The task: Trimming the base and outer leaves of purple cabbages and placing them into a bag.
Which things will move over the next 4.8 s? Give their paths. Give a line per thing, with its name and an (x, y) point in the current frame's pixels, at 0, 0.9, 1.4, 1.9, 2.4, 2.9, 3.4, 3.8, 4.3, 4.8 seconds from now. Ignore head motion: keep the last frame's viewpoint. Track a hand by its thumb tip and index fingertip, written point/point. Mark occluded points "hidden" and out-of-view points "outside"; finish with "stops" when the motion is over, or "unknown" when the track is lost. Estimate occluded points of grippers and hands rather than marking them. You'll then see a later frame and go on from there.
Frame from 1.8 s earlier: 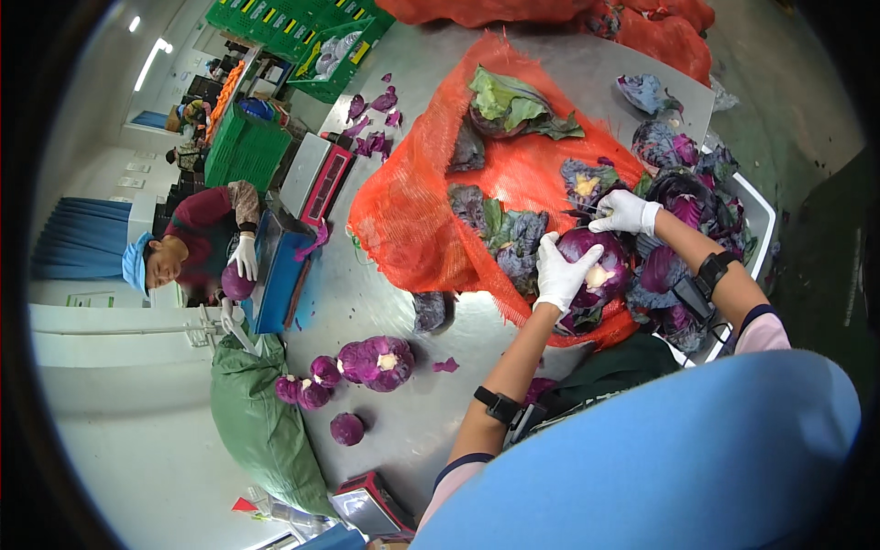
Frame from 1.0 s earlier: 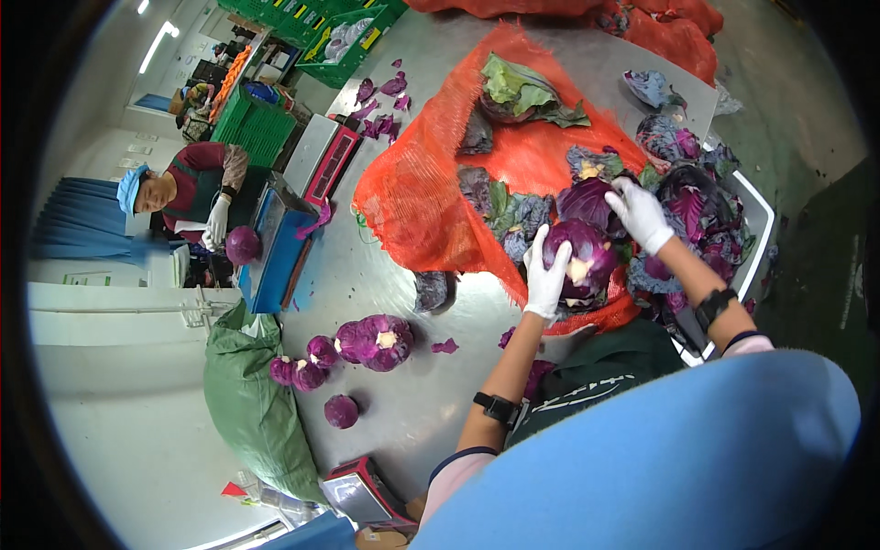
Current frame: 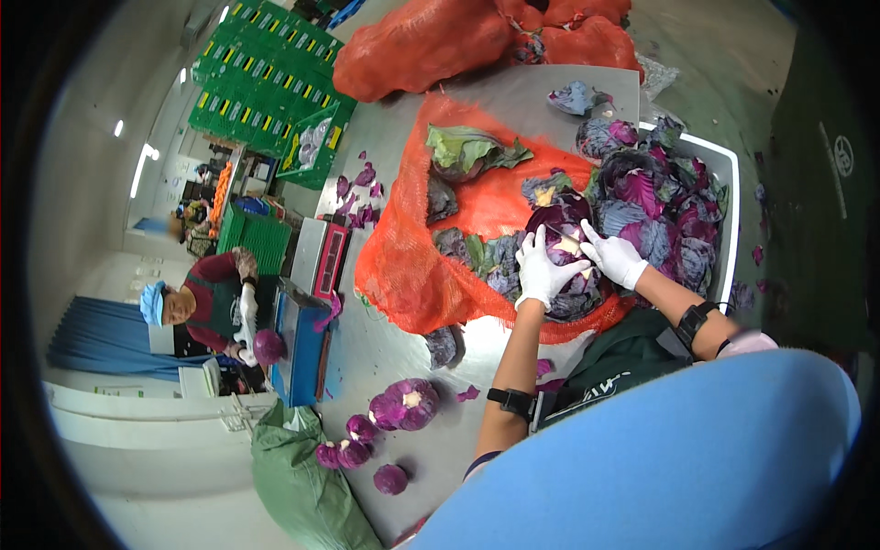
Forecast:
large purple cabbage: (564, 242) (553, 268) (562, 273) (557, 274) (550, 268) (554, 268) (553, 267) (539, 267) (550, 275) (557, 272)
trimming knife: hidden (550, 230) (546, 227) (543, 224) hidden hidden hidden (645, 266) (564, 226) (561, 228)
left hand: (585, 265)/(537, 229) (576, 298)/(529, 260) (574, 303)/(528, 264) (567, 303)/(525, 264) (569, 289)/(523, 263) (567, 286)/(518, 264) (566, 282)/(518, 264) (535, 276)/(511, 267) (560, 288)/(516, 269) (570, 290)/(521, 266)
right hand: (582, 247)/(583, 223) (559, 270)/(563, 212) (573, 246)/(580, 202) (572, 242)/(565, 232) (574, 275)/(582, 247) (590, 250)/(584, 244) (579, 254)/(574, 246) (633, 229)/(628, 227) (569, 252)/(580, 245) (578, 259)/(584, 244)

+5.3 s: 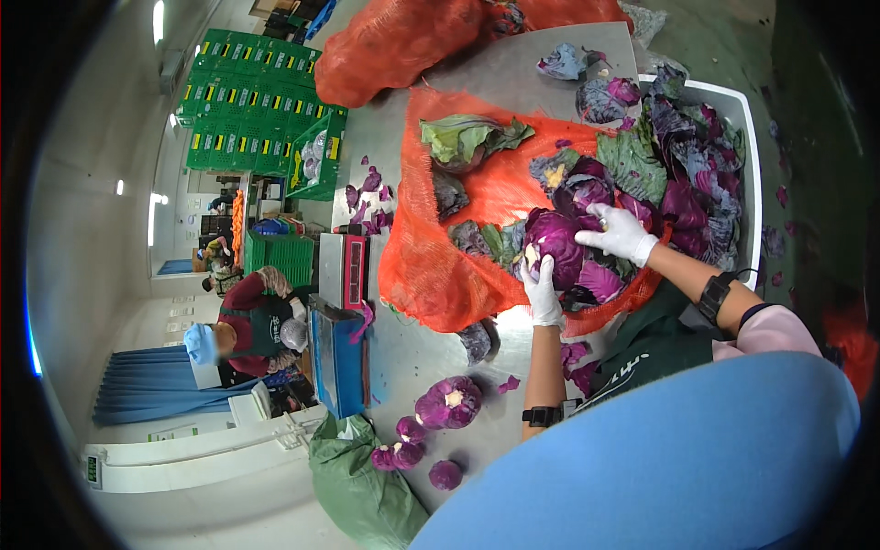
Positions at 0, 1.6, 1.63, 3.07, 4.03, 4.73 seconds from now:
large purple cabbage: (554, 249) (549, 266) (546, 272) (617, 328) (573, 327) (591, 356)
trimming knife: (586, 216) hidden hidden (630, 273) hidden (631, 296)
left hand: (548, 255)/(530, 248) (555, 285)/(551, 260) (573, 295)/(550, 266) (597, 292)/(625, 282) (575, 318)/(589, 293) (562, 316)/(599, 304)
right hand: (588, 239)/(600, 203) (631, 219)/(629, 174) (641, 209)/(640, 169) (647, 311)/(631, 276) (674, 239)/(672, 222) (642, 339)/(645, 320)

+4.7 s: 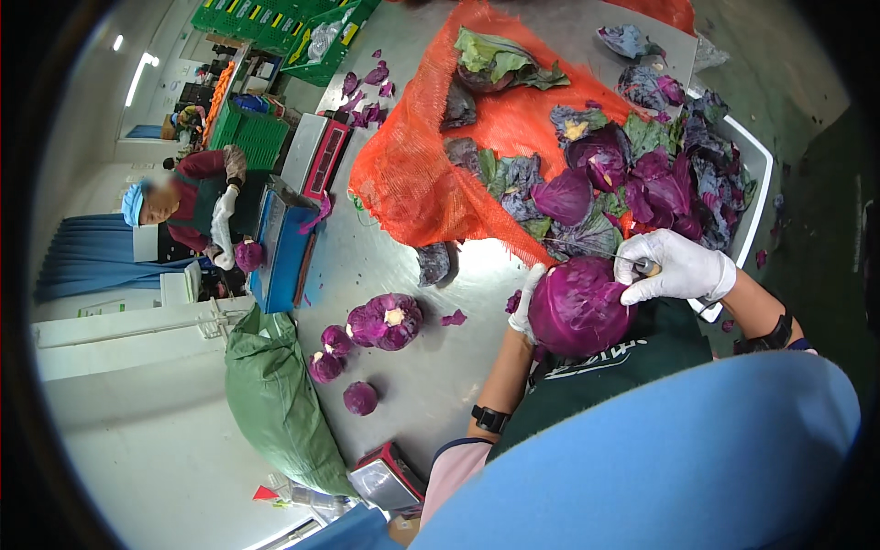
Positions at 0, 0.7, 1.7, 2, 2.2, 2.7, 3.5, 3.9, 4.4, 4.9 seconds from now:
large purple cabbage: (580, 305) (553, 270) (573, 247) (514, 266) (461, 302) (384, 317) (300, 288) stops
small purple cabbage: (491, 62) (491, 62) (491, 62) (491, 62) (491, 62) (491, 62) (491, 62) (505, 108) (525, 189) (572, 217)
trimming knife: (628, 261) (590, 214) (589, 220) (651, 210) (656, 186) (632, 197) hidden hidden hidden (596, 182)
open orange mesh sack: (437, 158) (437, 158) (437, 158) (437, 158) (437, 158) (437, 158) (443, 155) (462, 145) stops
left hand: (535, 263)/(576, 264) (521, 264)/(543, 247) (529, 233)/(566, 234) (470, 278)/(506, 260) (429, 320)/(458, 300) (365, 336)/(378, 319) (457, 141)/(450, 135) (419, 195)/(418, 200) (536, 213)/(498, 188) (588, 247)/(537, 202)
right hand: (627, 307)/(635, 289) (589, 237)/(572, 225) (597, 256)/(602, 234) (633, 208)/(636, 205) (649, 204)/(648, 215) (629, 219)/(631, 229) (587, 246)/(581, 243) (580, 244)/(573, 236) (552, 208)/(567, 182) (596, 207)/(595, 187)

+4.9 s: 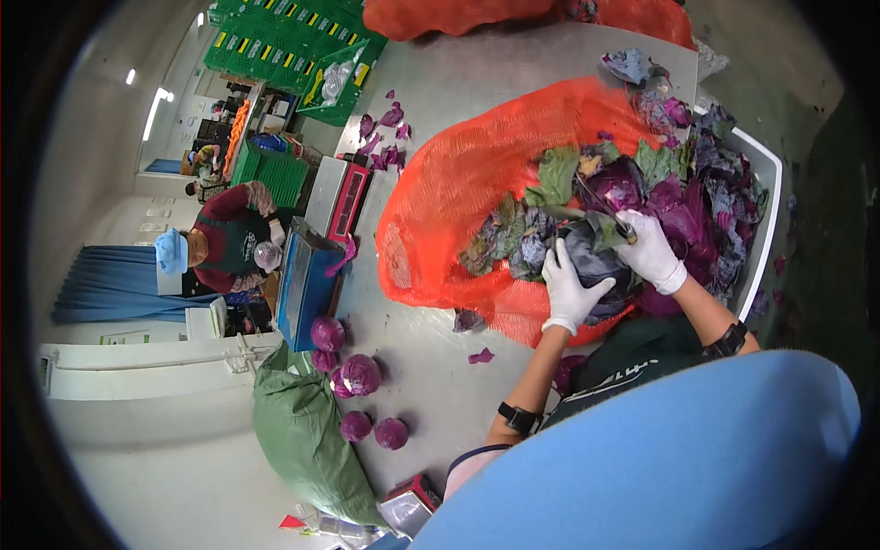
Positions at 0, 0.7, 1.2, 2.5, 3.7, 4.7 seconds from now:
small purple cabbage: (593, 256) (595, 245) (584, 237) (577, 255) (581, 265) (583, 250)
trimming knife: (613, 220) (670, 190) hidden (599, 232) (710, 194) (587, 232)
left hand: (609, 281)/(558, 241) (616, 255)/(567, 214) (607, 233)/(565, 195) (585, 279)/(549, 237) (565, 263)/(561, 267) (607, 260)/(556, 233)
right hand: (614, 244)/(612, 224) (664, 209)/(671, 205) (652, 249)/(654, 235) (602, 250)/(597, 244) (709, 205)/(705, 207) (598, 248)/(599, 221)

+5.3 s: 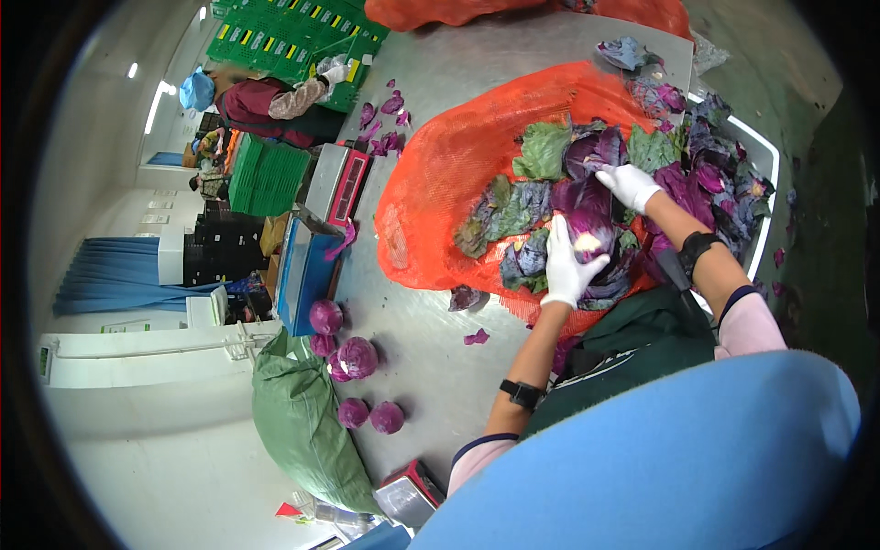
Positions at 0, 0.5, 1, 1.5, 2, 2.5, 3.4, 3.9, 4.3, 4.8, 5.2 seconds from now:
small purple cabbage: (586, 234) (543, 265) (551, 236) (551, 237) (556, 265) (564, 260) (560, 265) (554, 276) (546, 263) (527, 254) (495, 254)
trimming knife: (588, 166) hidden hidden hidden hidden (556, 251) (548, 267) (596, 188) (573, 231) (564, 209) (588, 178)
left hand: (605, 258)/(557, 215) (561, 280)/(515, 267) (570, 252)/(525, 219) (575, 247)/(531, 220) (569, 296)/(535, 254) (586, 275)/(546, 238) (578, 288)/(540, 250) (558, 297)/(531, 259) (555, 271)/(532, 249) (548, 280)/(494, 237) (488, 281)/(468, 244)
right hand: (597, 178)/(600, 166) (585, 201)/(596, 175) (564, 228)/(563, 210) (557, 232)/(553, 207) (633, 152)/(639, 135) (587, 255)/(584, 243) (582, 266)/(576, 253) (616, 219)/(616, 211) (573, 251)/(581, 246) (560, 231)/(564, 229) (587, 203)/(593, 210)

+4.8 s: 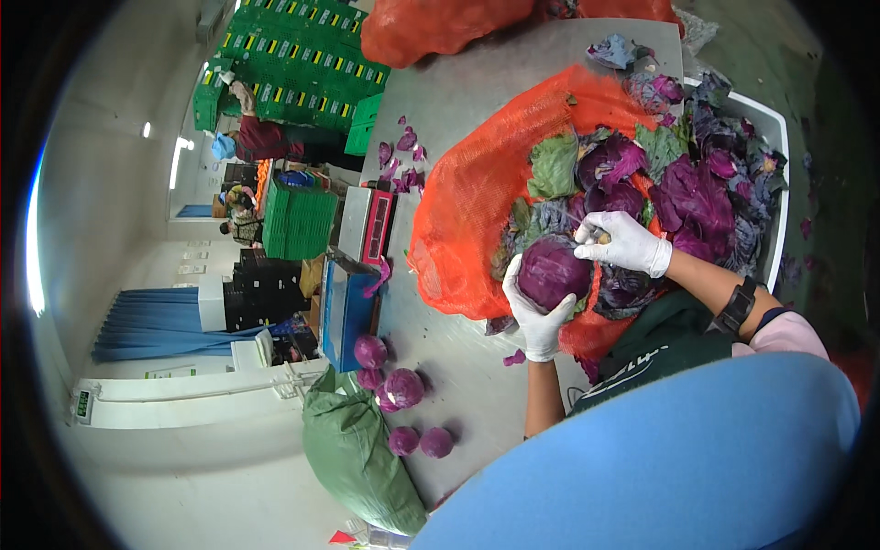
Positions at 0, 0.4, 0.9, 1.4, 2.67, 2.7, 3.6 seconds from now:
small purple cabbage: (553, 272) (521, 276) (540, 270) (544, 269) (543, 268) (542, 269) (557, 287)
trimming knife: (583, 224) (603, 189) (563, 210) (594, 224) (565, 271) (563, 268) (584, 260)
left hand: (576, 295)/(520, 259) (517, 304)/(496, 269) (553, 294)/(505, 266) (514, 290)/(530, 258) (524, 276)/(521, 253) (520, 276)/(523, 253) (534, 301)/(528, 261)
right hand: (582, 246)/(586, 244) (605, 214)/(612, 220) (567, 241)/(574, 244) (581, 242)/(576, 220) (588, 281)/(581, 268) (588, 281)/(583, 267) (591, 275)/(587, 255)

